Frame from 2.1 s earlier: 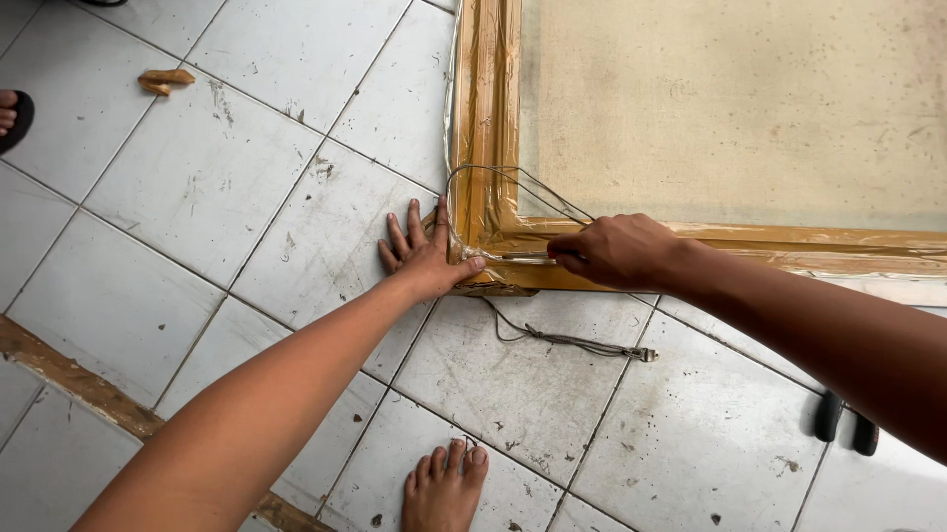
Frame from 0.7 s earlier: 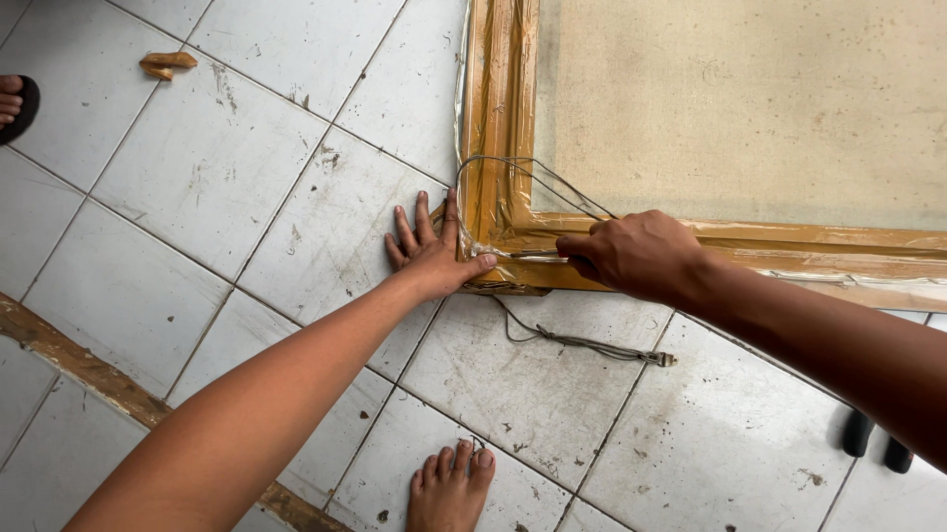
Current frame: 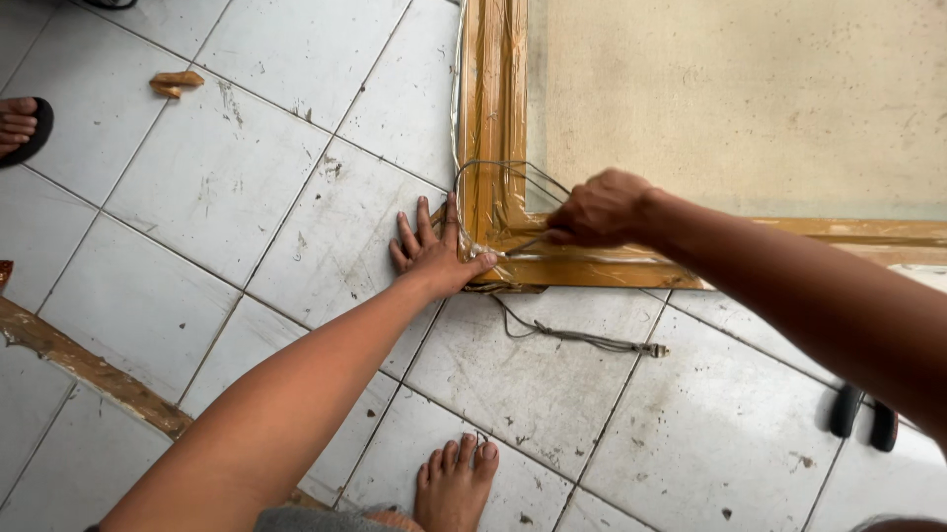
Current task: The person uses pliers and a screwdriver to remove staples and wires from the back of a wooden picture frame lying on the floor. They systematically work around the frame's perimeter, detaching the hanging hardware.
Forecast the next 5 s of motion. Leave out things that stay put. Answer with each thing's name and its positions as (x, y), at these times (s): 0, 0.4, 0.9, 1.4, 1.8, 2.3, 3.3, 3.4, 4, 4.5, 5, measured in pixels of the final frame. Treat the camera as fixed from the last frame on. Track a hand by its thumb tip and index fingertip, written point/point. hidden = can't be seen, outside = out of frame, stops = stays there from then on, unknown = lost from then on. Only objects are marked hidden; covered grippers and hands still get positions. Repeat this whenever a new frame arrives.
screwdriver with red and black handle: (550, 233) (558, 257) (562, 231) (561, 237) (554, 244) (554, 271) (552, 231) (549, 236) (552, 180) (649, 263) (646, 261)
left hand: (496, 256)/(450, 196) (494, 254)/(450, 196) (493, 249)/(447, 197) (488, 250)/(448, 198) (490, 251)/(448, 198) (493, 247)/(449, 199) (488, 249)/(449, 198) (489, 248)/(449, 198) (490, 248)/(448, 199) (571, 314)/(575, 265) (560, 339)/(579, 272)
right hand: (547, 241)/(578, 241) (545, 247)/(579, 269) (556, 230)/(586, 236) (554, 238)/(587, 242) (538, 237)/(573, 254) (546, 261)/(571, 284) (541, 229)/(568, 238) (539, 236)/(576, 249) (548, 150)/(547, 206) (661, 274)/(645, 260) (655, 268)/(640, 259)

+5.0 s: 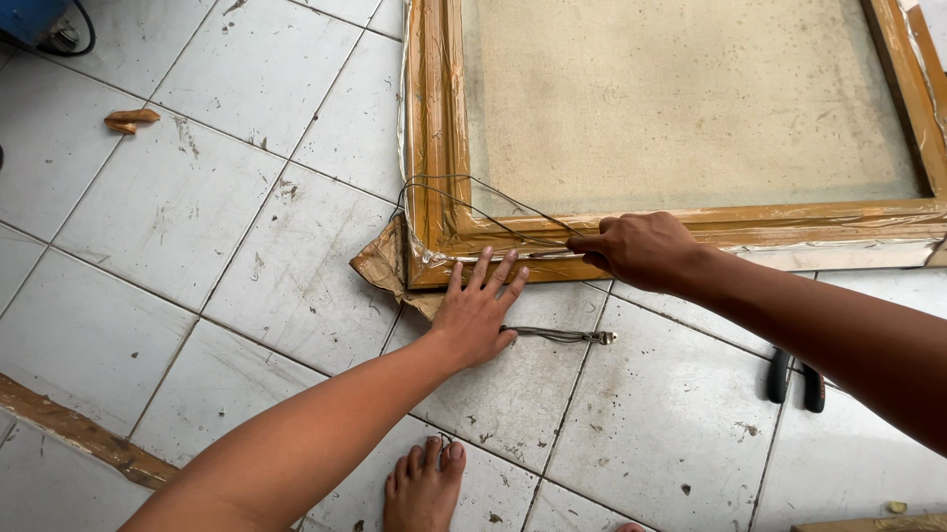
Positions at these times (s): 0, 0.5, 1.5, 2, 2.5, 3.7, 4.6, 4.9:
screwdriver with red and black handle: (580, 253) (579, 249) (562, 278) (553, 288) (538, 300) stops
left hand: (512, 335)/(524, 270) (514, 335)/(526, 271) (514, 260)/(508, 218) (519, 260)/(507, 216) (522, 254)/(506, 214) stops
right hand: (587, 257)/(576, 252) (594, 254)/(578, 248) (565, 289)/(564, 288) (554, 292)/(553, 279) (523, 303)/(521, 309) (536, 299)/(527, 303) (533, 301)/(519, 304) (531, 301)/(519, 304)

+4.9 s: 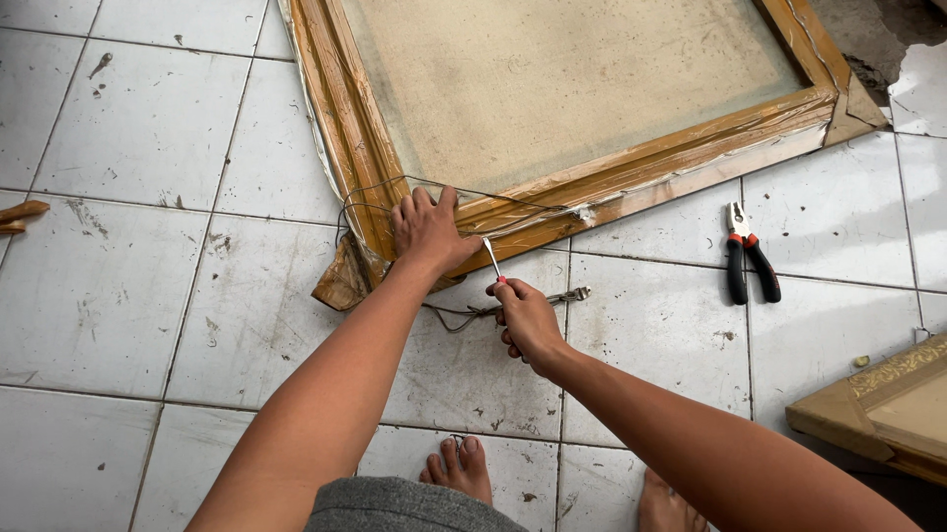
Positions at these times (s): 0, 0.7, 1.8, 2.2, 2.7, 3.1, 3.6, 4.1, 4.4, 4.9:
screwdriver with red and black handle: (502, 281) (503, 279) (536, 247) (580, 242) (565, 253) (570, 251) (568, 247) (566, 248) (563, 241) (563, 251)
left hand: (478, 241)/(452, 211) (478, 241)/(453, 210) (476, 239)/(452, 212) (513, 231)/(489, 192) (539, 252)/(512, 187) stops
right hand: (498, 285)/(487, 292) (502, 284)/(493, 293) (543, 238)/(520, 269) (581, 243)/(579, 232) (572, 254)/(560, 242) (576, 247)/(564, 236) (574, 244)/(561, 233) (573, 240)/(564, 233) (566, 260)/(558, 233) (568, 253)/(556, 238)

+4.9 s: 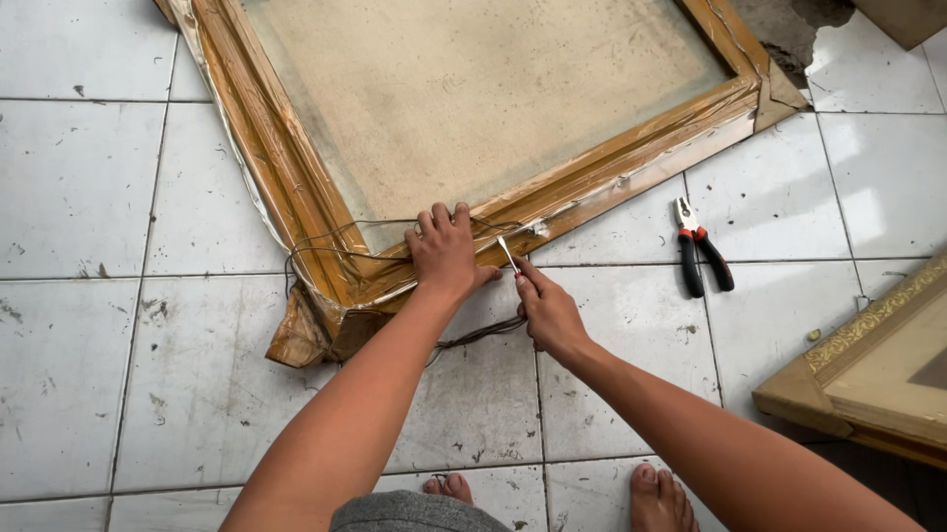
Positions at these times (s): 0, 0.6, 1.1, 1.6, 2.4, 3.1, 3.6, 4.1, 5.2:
screwdriver with red and black handle: (519, 275) (513, 273) (524, 272) (527, 269) (532, 273) (525, 270) (526, 271) (529, 266) (555, 224)
left hand: (494, 275)/(460, 213) (493, 277)/(459, 212) (499, 278)/(460, 212) (494, 275)/(461, 213) (493, 239)/(460, 213) (492, 235)/(462, 215) (493, 236)/(464, 214) (489, 238)/(464, 218) (457, 221)/(478, 201)
right hand: (524, 278)/(511, 262) (517, 271)/(508, 267) (528, 276)/(516, 267) (525, 267)/(514, 256) (538, 276)/(530, 268) (528, 272)/(518, 268) (526, 272)/(520, 267) (529, 265)/(519, 258) (578, 247)/(567, 232)

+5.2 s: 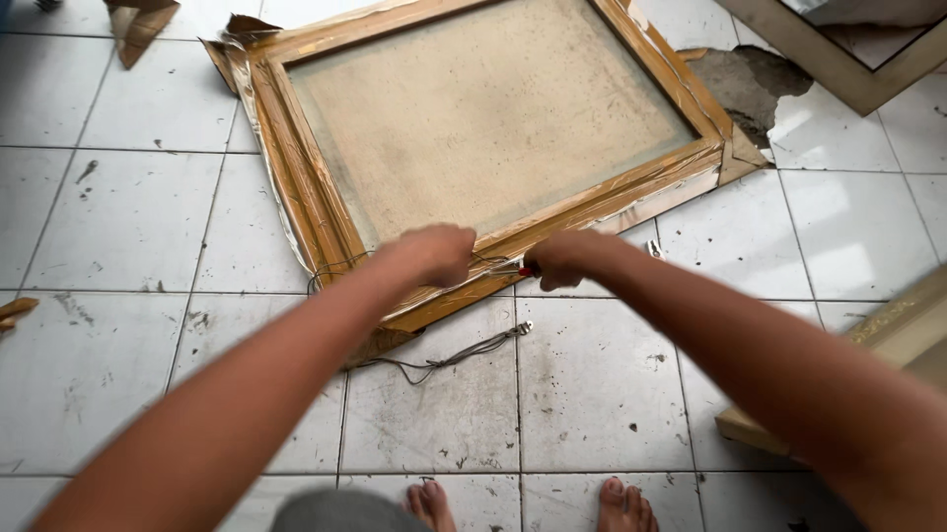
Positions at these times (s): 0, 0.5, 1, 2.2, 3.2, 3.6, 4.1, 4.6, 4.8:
screwdriver with red and black handle: (528, 270) (553, 249) (588, 221) (555, 157) (565, 133) (564, 195) (545, 256) (517, 266) (543, 250)
left hand: (446, 267)/(465, 251) (529, 286)/(528, 258) (572, 229)/(561, 254) (540, 137)/(542, 139) (552, 101)/(584, 116) (557, 180)/(566, 206) (450, 308)/(451, 296) (449, 305)/(452, 289) (471, 309)/(487, 284)
right hand: (544, 289)/(540, 277) (544, 266)/(546, 249) (586, 242)/(574, 232) (594, 187)/(580, 186) (587, 160)/(602, 149) (564, 215)/(571, 191) (548, 250)/(545, 240) (518, 264)/(521, 262) (546, 249)/(545, 238)

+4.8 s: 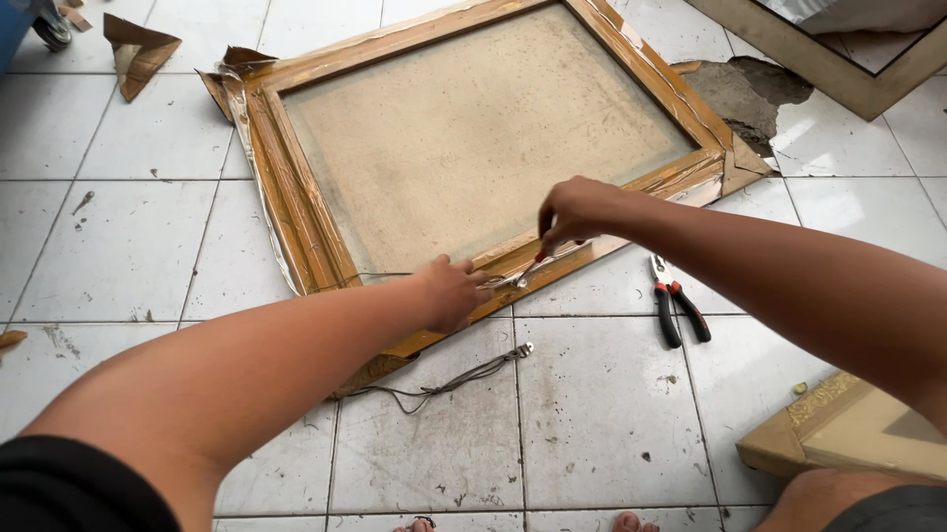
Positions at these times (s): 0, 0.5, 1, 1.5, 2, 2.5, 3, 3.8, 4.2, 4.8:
screwdriver with red and black handle: (542, 256) (548, 255) (547, 255) (543, 260) (546, 256) (556, 255) (559, 256) (549, 262) (522, 259) (544, 255)
left hand: (466, 323)/(484, 297) (473, 313)/(504, 286) (475, 304)/(506, 291) (474, 306)/(506, 292) (476, 313)/(504, 292) (513, 304)/(509, 284) (483, 306)/(514, 289) (477, 305)/(514, 290) (479, 316)/(511, 291) (474, 322)/(507, 295)
right hand: (545, 254)/(544, 243) (557, 249)/(548, 246) (550, 247)/(546, 242) (547, 250)/(544, 245) (544, 243)/(567, 243) (561, 251)/(579, 249) (565, 251)/(578, 242) (550, 257)/(570, 255) (521, 245)/(528, 242) (550, 234)/(570, 232)

